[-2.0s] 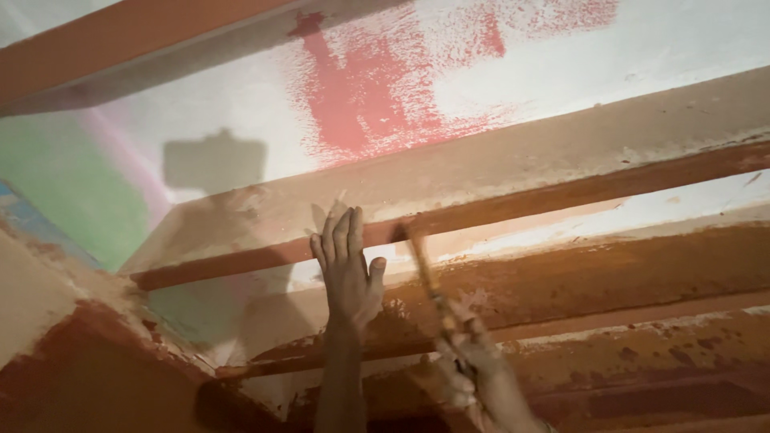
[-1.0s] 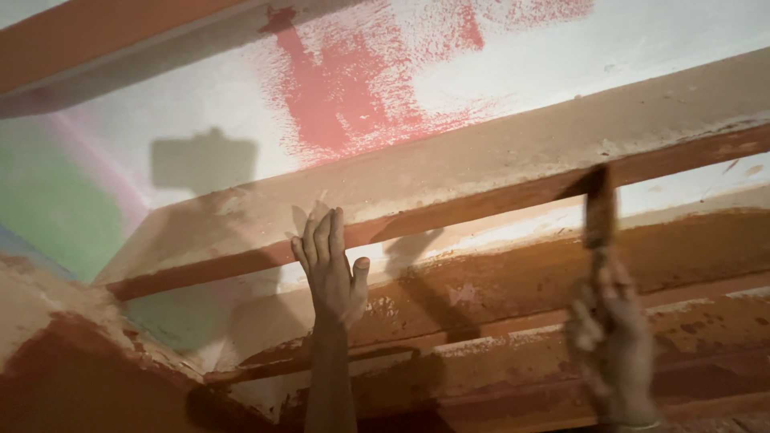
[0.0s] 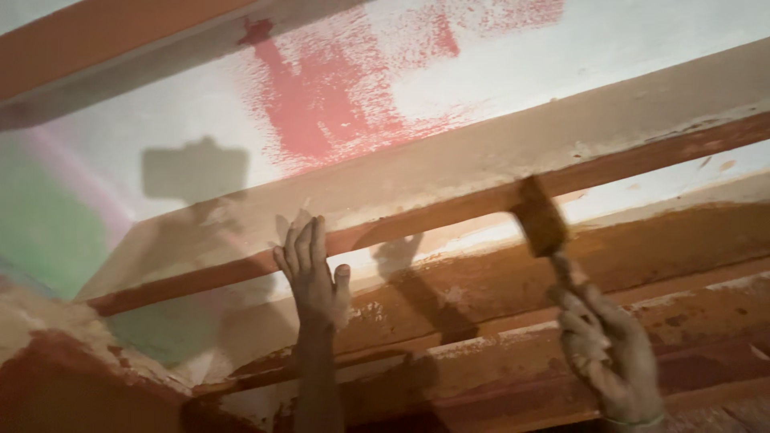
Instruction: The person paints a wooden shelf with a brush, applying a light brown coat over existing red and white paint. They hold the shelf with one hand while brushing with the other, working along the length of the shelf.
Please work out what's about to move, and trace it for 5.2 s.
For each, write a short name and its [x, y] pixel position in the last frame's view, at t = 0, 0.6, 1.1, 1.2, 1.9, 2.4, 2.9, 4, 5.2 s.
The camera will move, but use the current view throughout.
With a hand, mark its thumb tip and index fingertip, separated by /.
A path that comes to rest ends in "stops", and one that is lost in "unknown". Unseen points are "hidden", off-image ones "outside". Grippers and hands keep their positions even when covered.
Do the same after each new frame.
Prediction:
flat paintbrush coated in brown paint: [555, 250] [555, 266] [653, 236] [712, 228] [660, 262] [769, 234] [694, 244] outside outside
left hand: [347, 262]/[318, 219] [406, 255]/[366, 211] [472, 239]/[436, 190] [468, 237]/[435, 191] [473, 237]/[433, 203] [475, 235]/[445, 202] [484, 235]/[443, 203] [622, 223]/[572, 185] [620, 201]/[581, 173]
right hand: [592, 294]/[564, 266] [560, 301]/[550, 273] [696, 278]/[661, 248] [757, 268]/[722, 239] [695, 296]/[668, 264] outside [707, 280]/[691, 254] outside outside

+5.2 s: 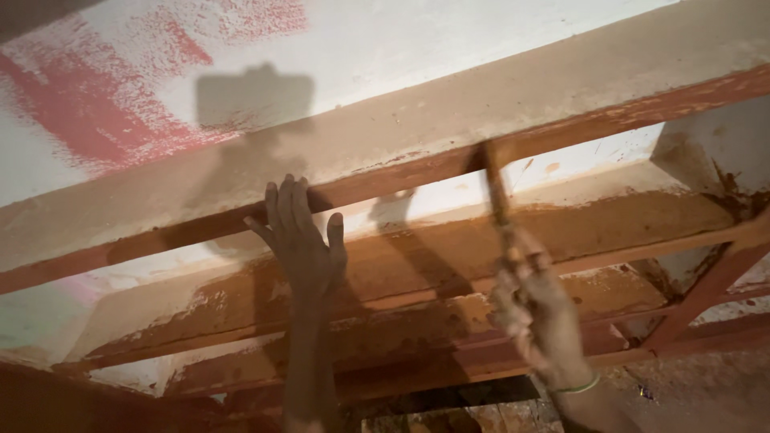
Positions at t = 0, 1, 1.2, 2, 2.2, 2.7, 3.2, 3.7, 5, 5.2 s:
flat paintbrush coated in brown paint: [502, 219] [651, 183] [509, 221] outside [639, 171] [516, 222] [763, 188] [458, 250] [403, 248] [508, 230]
left hand: [336, 211]/[300, 182] [336, 208]/[299, 180] [338, 207]/[308, 177] [338, 204]/[307, 180] [338, 204]/[306, 180] [341, 205]/[310, 178] [345, 204]/[310, 177] [344, 203]/[309, 176] [344, 220]/[301, 181] [346, 223]/[302, 184]
right hand: [523, 266]/[512, 232] [650, 231]/[649, 222] [528, 265]/[520, 236] outside/[766, 184] [641, 213]/[633, 201] [557, 266]/[531, 235] [762, 228]/[756, 202] [494, 287]/[475, 257] [439, 292]/[421, 257] [526, 282]/[515, 248]

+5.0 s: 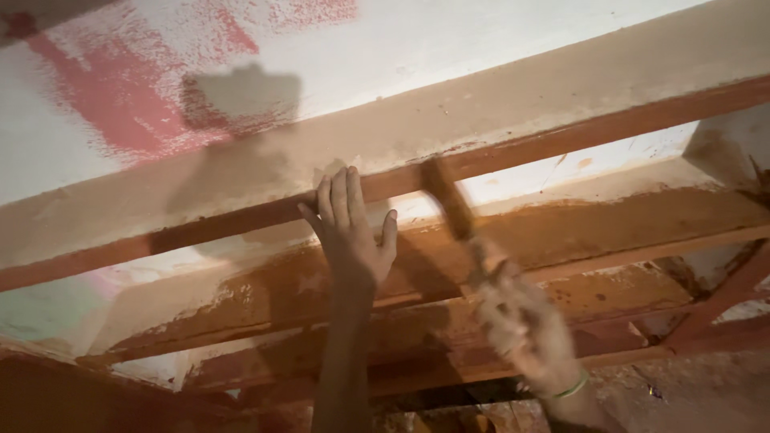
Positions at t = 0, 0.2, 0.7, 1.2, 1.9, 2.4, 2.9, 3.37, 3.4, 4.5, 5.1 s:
flat paintbrush coated in brown paint: [467, 236] [582, 214] [471, 242] [532, 221] [474, 219] [409, 237] [569, 220] [366, 278] [363, 280] [322, 281] [544, 236]
left hand: [392, 210]/[352, 170] [395, 213]/[352, 172] [389, 217]/[353, 173] [374, 233]/[354, 175] [302, 226]/[258, 190] [294, 226]/[258, 191] [294, 226]/[254, 194] [291, 221]/[259, 192] [291, 221]/[260, 192] [300, 236]/[269, 193] [305, 231]/[259, 193]
right hand: [508, 281]/[486, 245] [605, 268]/[590, 233] [486, 285]/[479, 250] [561, 268]/[538, 236] [478, 266]/[475, 239] [445, 281]/[418, 248] [573, 274]/[568, 241] [390, 318]/[378, 282] [391, 317]/[378, 281] [344, 318]/[333, 284] [545, 277]/[540, 267]

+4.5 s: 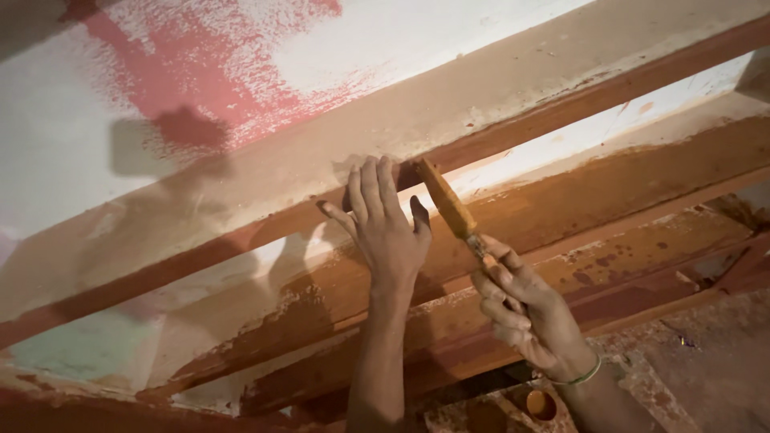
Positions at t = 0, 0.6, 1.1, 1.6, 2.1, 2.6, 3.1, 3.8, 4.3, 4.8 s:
flat paintbrush coated in brown paint: [472, 237] [715, 154] [493, 234] [694, 144] [601, 167] [358, 286] [547, 208] [389, 263] [469, 227] [505, 213]
left hand: [412, 204]/[381, 162] [415, 199]/[371, 163] [417, 201]/[376, 161] [418, 199]/[376, 165] [414, 201]/[372, 155] [304, 247]/[243, 214] [301, 249]/[242, 222] [304, 251]/[241, 223] [301, 251]/[242, 220] [306, 257]/[244, 223]
right hand: [506, 268]/[484, 238] [722, 195]/[713, 187] [538, 258]/[511, 229] [738, 187]/[709, 157] [618, 218]/[609, 188] [399, 318]/[374, 283] [580, 246]/[555, 219] [415, 301]/[396, 270] [510, 261]/[483, 238] [518, 247]/[508, 238]

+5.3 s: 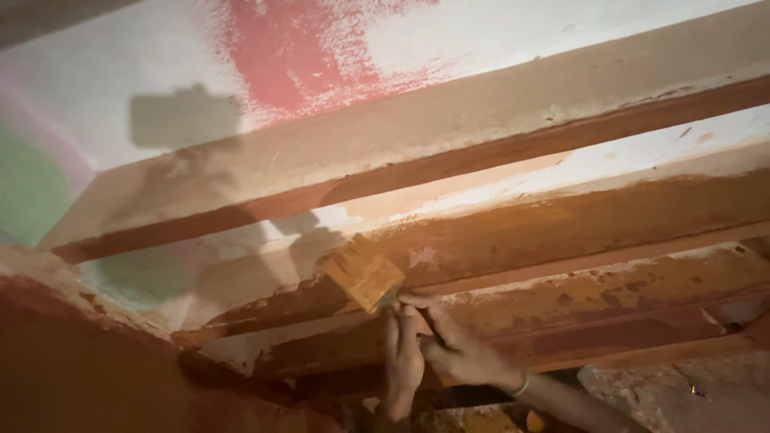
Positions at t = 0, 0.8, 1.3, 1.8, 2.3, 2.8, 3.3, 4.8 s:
flat paintbrush coated in brown paint: [385, 296] [392, 264] [197, 298] [344, 255] [298, 252] [236, 279] [427, 253] [256, 266]
left hand: [405, 311]/[418, 307] [392, 289]/[390, 268] [213, 318]/[204, 296] [355, 289]/[341, 255] [289, 291]/[303, 253] [255, 300]/[247, 278] [414, 286]/[418, 250] [256, 290]/[261, 261]
right hand: [421, 338]/[401, 293] [463, 171]/[462, 135] [468, 164]/[468, 134] [471, 161]/[467, 134] [471, 160]/[463, 134] [475, 154]/[467, 137] [475, 157]/[469, 139] [473, 151]/[469, 139]

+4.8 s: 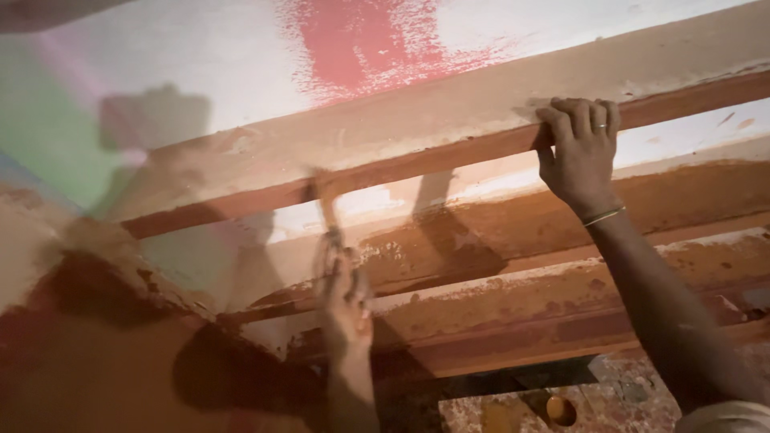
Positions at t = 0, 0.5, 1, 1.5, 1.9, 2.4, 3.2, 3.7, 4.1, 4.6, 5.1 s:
flat paintbrush coated in brown paint: [333, 236] [328, 239] [431, 217] [271, 262] [412, 229] [345, 239] [450, 235] [335, 246] [313, 248] [409, 232] [276, 263]
left hand: [337, 258]/[335, 232] [340, 255]/[329, 231] [433, 248]/[435, 219] [290, 279]/[281, 263] [412, 262]/[409, 234] [353, 263]/[343, 239] [440, 263]/[443, 231] [339, 272]/[335, 247] [327, 265]/[321, 248] [409, 261]/[409, 234] [293, 270]/[294, 258]

